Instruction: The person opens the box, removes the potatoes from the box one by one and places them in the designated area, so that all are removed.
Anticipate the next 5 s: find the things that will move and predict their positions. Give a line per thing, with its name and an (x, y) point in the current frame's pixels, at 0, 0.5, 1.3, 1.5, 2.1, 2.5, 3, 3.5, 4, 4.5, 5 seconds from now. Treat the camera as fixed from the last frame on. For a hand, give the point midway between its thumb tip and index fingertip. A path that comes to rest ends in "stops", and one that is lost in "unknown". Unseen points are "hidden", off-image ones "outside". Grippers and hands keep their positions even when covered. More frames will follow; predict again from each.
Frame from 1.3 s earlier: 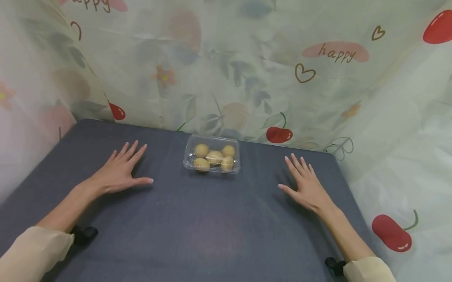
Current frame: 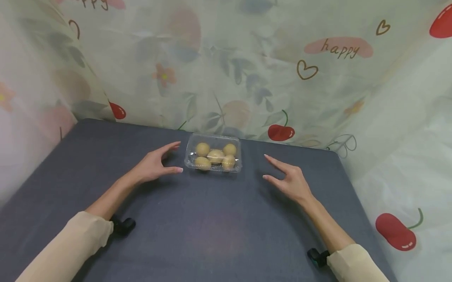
clear plastic box lid: (213, 151) (213, 151) (213, 151) (213, 151) (214, 150) (214, 149) (214, 149) (214, 145) (214, 139) (215, 135) (216, 128)
left hand: (183, 155) (188, 153) (191, 153) stops
right hand: (263, 166) (257, 166) (244, 165) (241, 166) (237, 167) (237, 168) (237, 167) (239, 162) (241, 153) (243, 144) (244, 137)

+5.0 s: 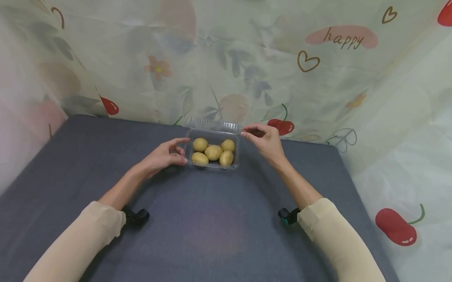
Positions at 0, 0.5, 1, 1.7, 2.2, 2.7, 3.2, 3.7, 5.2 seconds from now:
clear plastic box lid: (213, 125) (215, 121) (216, 116) (218, 111) stops
right hand: (242, 133) (242, 123) (244, 114) (244, 111) (246, 113) (242, 124) (237, 134) (233, 145) (224, 158)

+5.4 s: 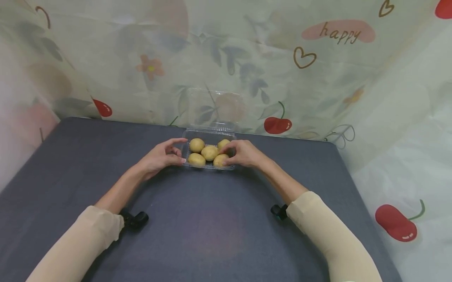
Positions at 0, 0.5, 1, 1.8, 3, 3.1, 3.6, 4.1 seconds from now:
oval yellow potato: (221, 161) (220, 162) (223, 159) (233, 148) (263, 138) (265, 138) (271, 139) (274, 141)
right hand: (221, 159) (221, 160) (221, 158) (232, 147) (261, 136) (263, 136) (269, 138) (273, 139)

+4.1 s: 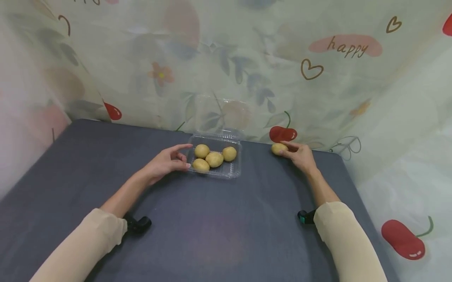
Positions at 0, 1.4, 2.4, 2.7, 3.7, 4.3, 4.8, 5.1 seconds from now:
right hand: (278, 146) (285, 145) (268, 143) (263, 143) (241, 147) (233, 150) (230, 152) (228, 154)

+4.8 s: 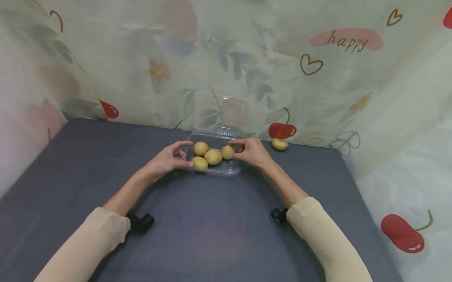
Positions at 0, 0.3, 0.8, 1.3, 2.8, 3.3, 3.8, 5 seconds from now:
round yellow potato: (228, 152) (229, 154) (229, 154) (229, 153) (249, 145) (260, 143) (270, 142) (293, 143)
right hand: (229, 150) (227, 152) (226, 153) (226, 151) (246, 143) (257, 142) (266, 141) (288, 141)

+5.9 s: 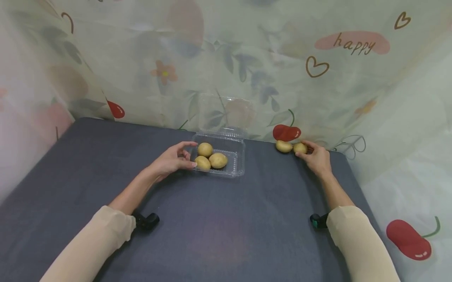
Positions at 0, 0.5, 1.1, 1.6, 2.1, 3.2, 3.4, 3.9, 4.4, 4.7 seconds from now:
right hand: (296, 147) (296, 147) (298, 145) (292, 141) (279, 139) (253, 146) (247, 147) (234, 151) (224, 155) (220, 157)

